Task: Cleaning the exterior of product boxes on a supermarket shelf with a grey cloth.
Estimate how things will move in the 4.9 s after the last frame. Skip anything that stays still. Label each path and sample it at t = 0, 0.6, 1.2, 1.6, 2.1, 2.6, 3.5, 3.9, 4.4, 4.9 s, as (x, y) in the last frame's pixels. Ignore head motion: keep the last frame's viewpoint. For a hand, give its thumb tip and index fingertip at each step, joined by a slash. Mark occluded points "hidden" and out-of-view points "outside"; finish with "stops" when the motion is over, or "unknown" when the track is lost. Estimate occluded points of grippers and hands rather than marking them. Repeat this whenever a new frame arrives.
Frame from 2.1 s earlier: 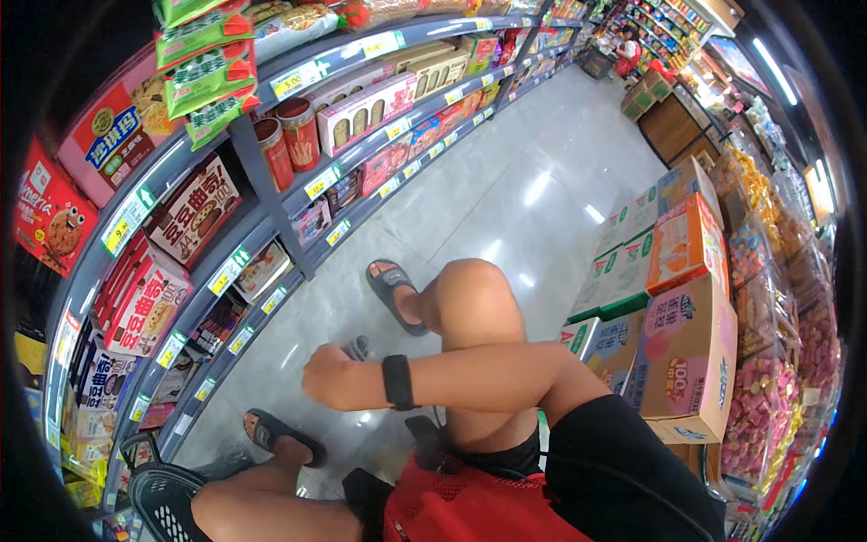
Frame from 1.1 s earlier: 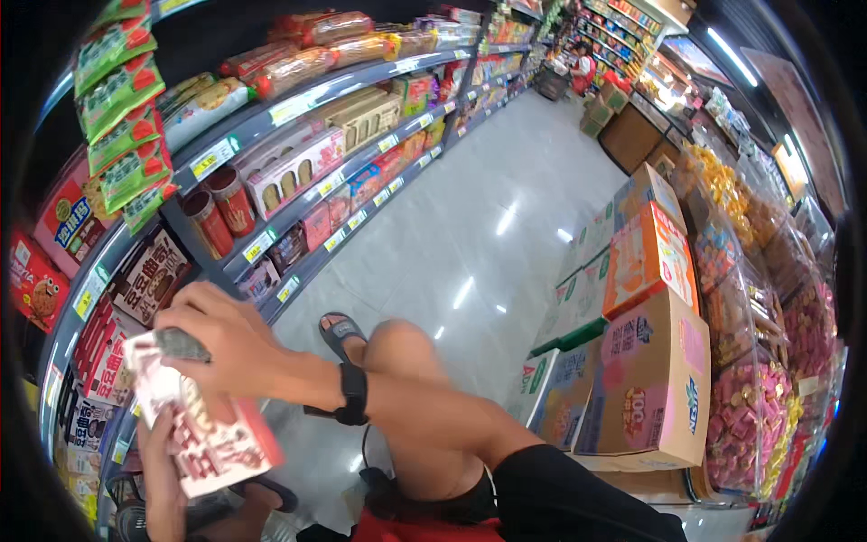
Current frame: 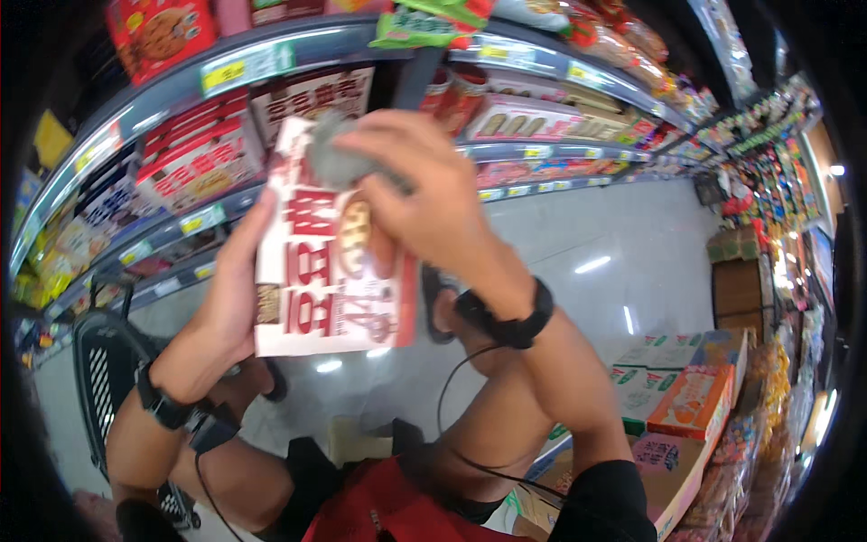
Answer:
grey cloth: (339, 153) (287, 284) (487, 130) (445, 162) (441, 313) (459, 205) (482, 217) (450, 254) (478, 276) (518, 152)
white and brown cookie box: (336, 244) (302, 196) (318, 218) (315, 195) (257, 170) (317, 187) (377, 250) (345, 261) (378, 281) (372, 197)
left hand: (269, 186)/(332, 204) (219, 155)/(290, 153) (244, 160)/(306, 165) (226, 147)/(292, 141) (169, 153)/(230, 134) (249, 150)/(322, 144) (370, 270)/(365, 257) (362, 246)/(367, 242) (356, 256)/(374, 236) (344, 219)/(391, 248)
right hand: (368, 191)/(344, 159) (341, 300)/(292, 285) (487, 124)/(488, 92) (434, 135)/(436, 104) (436, 312)/(406, 291) (443, 178)/(437, 156) (479, 194)/(446, 157) (423, 235)/(395, 162) (469, 259)/(430, 207) (535, 126)/(527, 88)

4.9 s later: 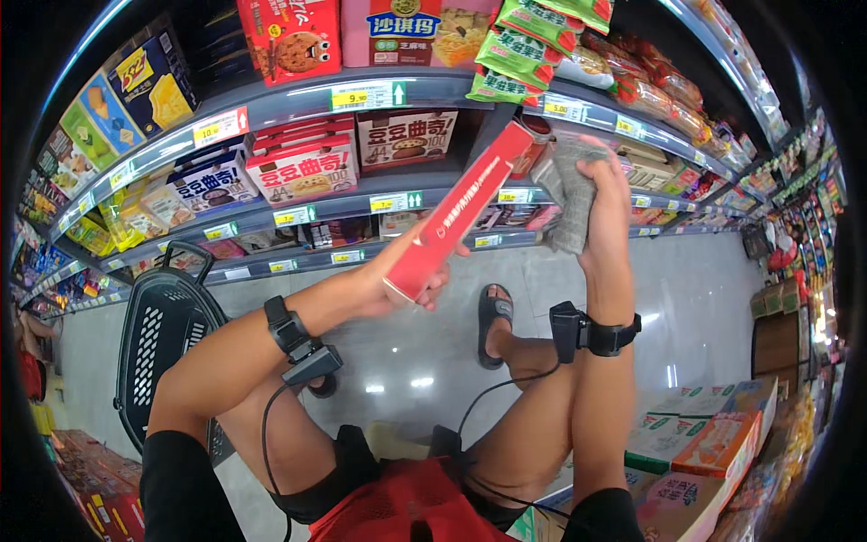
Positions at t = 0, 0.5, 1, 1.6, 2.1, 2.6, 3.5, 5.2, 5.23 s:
grey cloth: (569, 187) (456, 278) (566, 194) (523, 180) (394, 269) (376, 266) (416, 276) hidden hidden
white and brown cookie box: (458, 211) (446, 201) (471, 251) (448, 221) (426, 206) (440, 221) (447, 225) (440, 221) (439, 218)
left hand: (437, 224)/(467, 255) (417, 199)/(450, 222) (431, 205)/(457, 229) (423, 206)/(423, 198) (368, 172)/(393, 184) (378, 180)/(405, 193) (383, 189)/(415, 199) (417, 254)/(419, 220) (409, 247)/(415, 210)
right hand: (581, 167)/(577, 138) (461, 285)/(451, 258) (556, 179)/(555, 156) (522, 186)/(511, 158) (426, 281)/(396, 269) (397, 272)/(385, 258) (391, 298)/(383, 280) (467, 220)/(482, 196) (462, 217)/(477, 191)

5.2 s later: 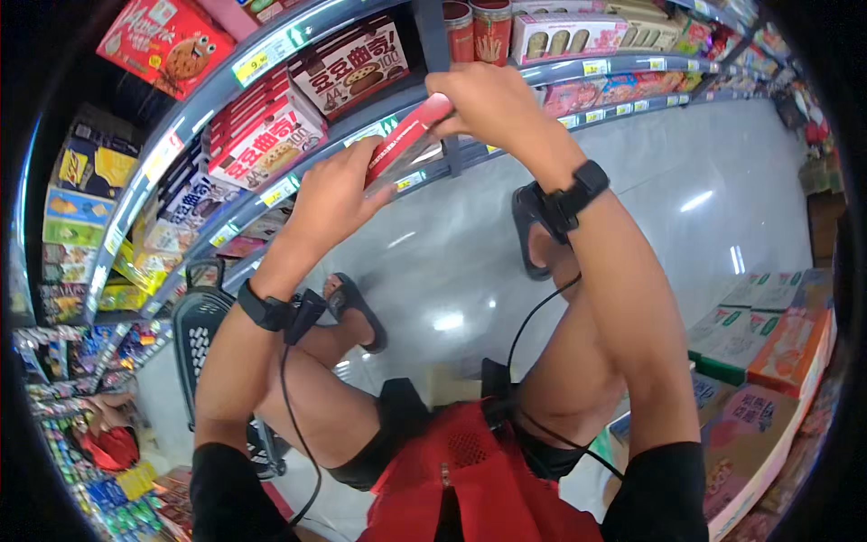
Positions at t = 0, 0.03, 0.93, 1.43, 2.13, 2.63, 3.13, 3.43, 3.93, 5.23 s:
grey cloth: hidden hidden hidden (448, 197) (421, 176) (457, 140) hidden hidden hidden (442, 102)
white and brown cookie box: (406, 140) (406, 137) (329, 47) (325, 41) (321, 45) (338, 40) hidden hidden hidden hidden
white and brown cookie box: (352, 70) (352, 70) (352, 70) (352, 70) (352, 70) (352, 70) (345, 86) (355, 89) stops
left hand: (393, 183)/(385, 147) (384, 180)/(377, 139) (341, 69)/(320, 37) (333, 27)/(316, 18) (340, 19)/(322, 14) (345, 27)/(326, 6) (314, 27)/(308, 14) (297, 43)/(292, 30) (307, 35)/(303, 22) (323, 50)/(316, 30)
right hand: (439, 128)/(446, 96) (433, 126)/(439, 93) (433, 199)/(442, 159) (395, 235)/(387, 228) (368, 207)/(363, 194) (400, 163)/(391, 142) (354, 118)/(356, 102) (356, 118)/(361, 101) (358, 132)/(360, 125) (369, 103)/(365, 79)

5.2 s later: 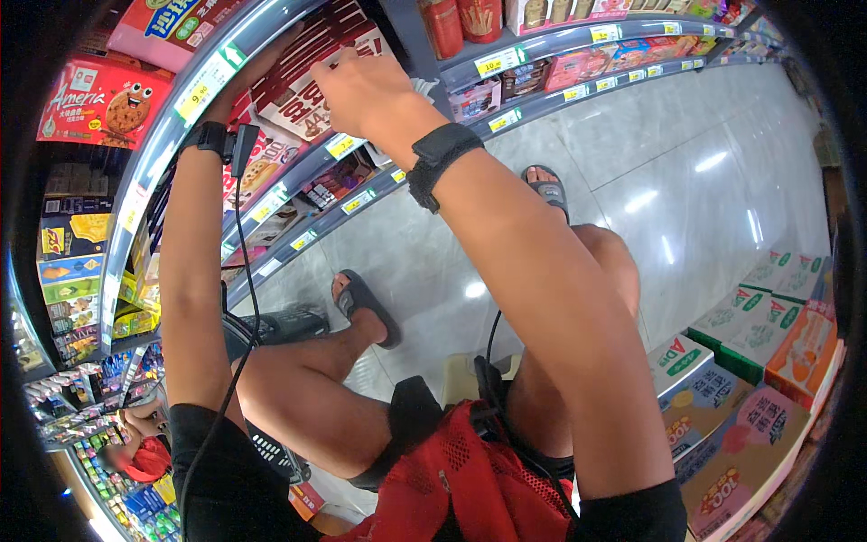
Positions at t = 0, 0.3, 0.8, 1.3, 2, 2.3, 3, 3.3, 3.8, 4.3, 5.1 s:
grey cloth: (423, 89) (415, 107) (404, 131) (387, 138) (397, 132) (398, 134) (402, 117) (405, 114) (426, 113) (504, 137) (516, 151)
black shopping basket: (264, 373) (264, 373) (264, 373) (264, 373) (264, 373) (264, 373) (264, 373) (264, 373) (264, 373) (264, 373) (242, 366)
left hand: (281, 51)/(272, 30) (300, 29)/(288, 10) (338, 12)/outside unknown
right hand: (338, 104)/(330, 76) (356, 89)/(359, 75) (383, 105)/(401, 63) (366, 111)/(389, 73) (377, 101)/(396, 60) (377, 106)/(391, 64) (362, 101)/(378, 59) (365, 95)/(383, 49) (393, 97)/(391, 57) (467, 128)/(467, 106) (475, 153)/(468, 123)

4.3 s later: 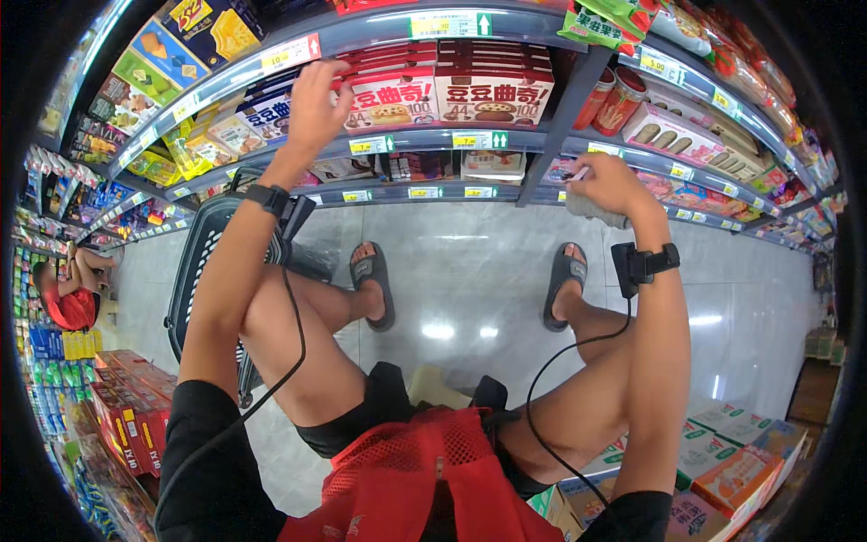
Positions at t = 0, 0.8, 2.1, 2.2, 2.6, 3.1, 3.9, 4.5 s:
grey cloth: (593, 207) (594, 221) (603, 195) (611, 186) (602, 148) (607, 155) (505, 358) (456, 390)
black shopping basket: (214, 278) (249, 265) (230, 266) (241, 262) (225, 271) (230, 255) (211, 292) (198, 291)
left hand: (348, 87)/(348, 65) (289, 177)/(290, 179) (275, 181)/(277, 183) (278, 176)/(280, 178) (269, 185)/(273, 186) (284, 186)/(285, 188) (241, 198)/(247, 193) (230, 214)/(238, 206)
right hand: (575, 186)/(580, 172) (568, 207)/(571, 184) (584, 166)/(606, 140) (592, 156)/(615, 120) (596, 118)/(616, 79) (598, 126)/(612, 88) (490, 351)/(483, 344) (423, 396)/(440, 389)

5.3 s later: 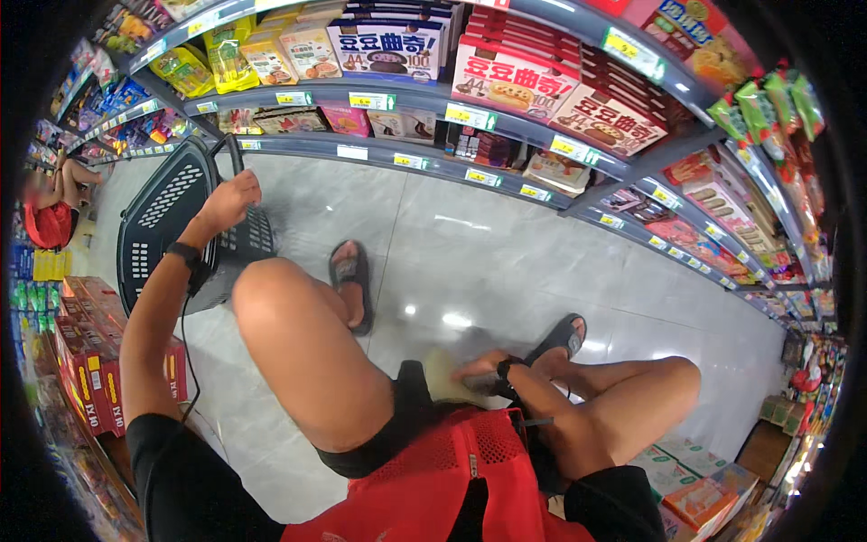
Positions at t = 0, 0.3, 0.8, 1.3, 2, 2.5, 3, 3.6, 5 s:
grey cloth: (484, 383) hidden hidden hidden (491, 250) (546, 222) (485, 262) (457, 287) (482, 301)
black shopping basket: (192, 228) (198, 215) (183, 219) (180, 207) (171, 213) stops
beige plastic stool: (452, 378) (449, 376) (376, 350) (375, 367) stops
left hand: (244, 207)/(251, 203) (254, 252)/(258, 245) (260, 275)/(275, 267) (238, 256)/(249, 241) (246, 145)/(262, 132) (394, 195)/(409, 190) (380, 175)/(385, 158) (358, 56)/(372, 16) (392, 59)/(427, 6)
right hand: (457, 379)/(473, 366) (446, 385)/(449, 395) (384, 353)/(388, 357) (405, 323)/(413, 322) (453, 236)/(475, 234) (453, 221)/(476, 211) (484, 262)/(495, 249) (435, 294)/(453, 267) (418, 336)/(411, 311)

